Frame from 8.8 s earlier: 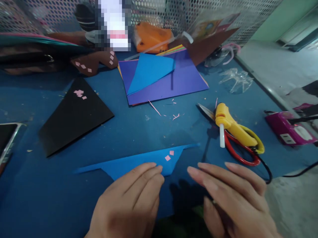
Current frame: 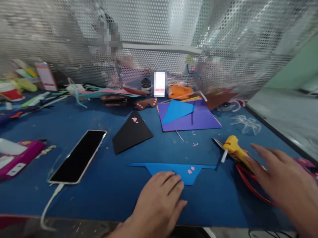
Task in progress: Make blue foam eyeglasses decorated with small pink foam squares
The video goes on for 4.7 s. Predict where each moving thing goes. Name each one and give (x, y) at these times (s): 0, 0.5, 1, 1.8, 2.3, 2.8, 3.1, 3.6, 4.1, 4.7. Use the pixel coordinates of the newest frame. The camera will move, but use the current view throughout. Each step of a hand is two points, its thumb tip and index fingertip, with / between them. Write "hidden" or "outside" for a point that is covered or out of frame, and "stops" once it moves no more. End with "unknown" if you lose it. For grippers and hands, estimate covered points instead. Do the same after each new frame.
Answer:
small pink foam square: (137, 122) (137, 122) (137, 121) (155, 121) (190, 183) (198, 184) (198, 183) (196, 184) (196, 188) (194, 187)
left hand: (186, 199)/(187, 184) (183, 204)/(182, 190) (184, 204)/(180, 188) (177, 199)/(179, 187) (187, 184)/(191, 181) (195, 182)/(197, 188) (197, 184)/(197, 190) (195, 182)/(195, 188) (194, 187)/(195, 193) (197, 188)/(196, 196)
right hand: (246, 156)/(246, 146) (148, 123)/(148, 124) (135, 123)/(138, 120) (152, 120)/(155, 120) (198, 181)/(200, 175) (206, 185)/(207, 180) (206, 186)/(207, 181) (207, 188)/(206, 184) (203, 190)/(203, 197) (208, 192)/(205, 194)

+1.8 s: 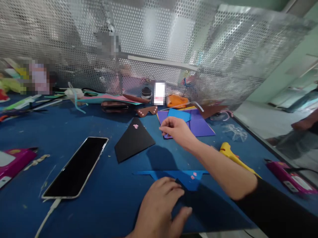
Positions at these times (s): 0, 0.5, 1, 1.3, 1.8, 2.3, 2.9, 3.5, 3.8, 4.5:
small pink foam square: (160, 128) (200, 188) (206, 189) (205, 188) (204, 189) (203, 193) (201, 192) (208, 200) (207, 200) (209, 191)
left hand: (186, 207)/(188, 194) (197, 189)/(201, 186) (203, 187)/(206, 192) (205, 189)/(205, 195) (203, 187)/(203, 194) (202, 192)/(203, 198) (204, 193)/(204, 201) (211, 198)/(205, 209) (211, 199)/(205, 208) (193, 193)/(198, 190)
right hand: (158, 127)/(160, 128) (208, 185)/(208, 179) (213, 189)/(214, 184) (212, 190)/(214, 186) (214, 193)/(213, 188) (210, 195)/(211, 202) (216, 196)/(213, 199) (231, 217)/(215, 209) (232, 222)/(215, 208) (222, 200)/(213, 196)

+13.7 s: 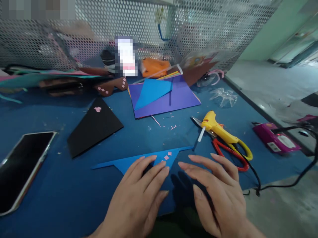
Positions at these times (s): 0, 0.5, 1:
left hand: (163, 186)/(171, 170) (128, 186)/(127, 165) (127, 195)/(126, 171)
right hand: (197, 184)/(185, 175) (220, 169)/(215, 156) (217, 133)/(216, 128)

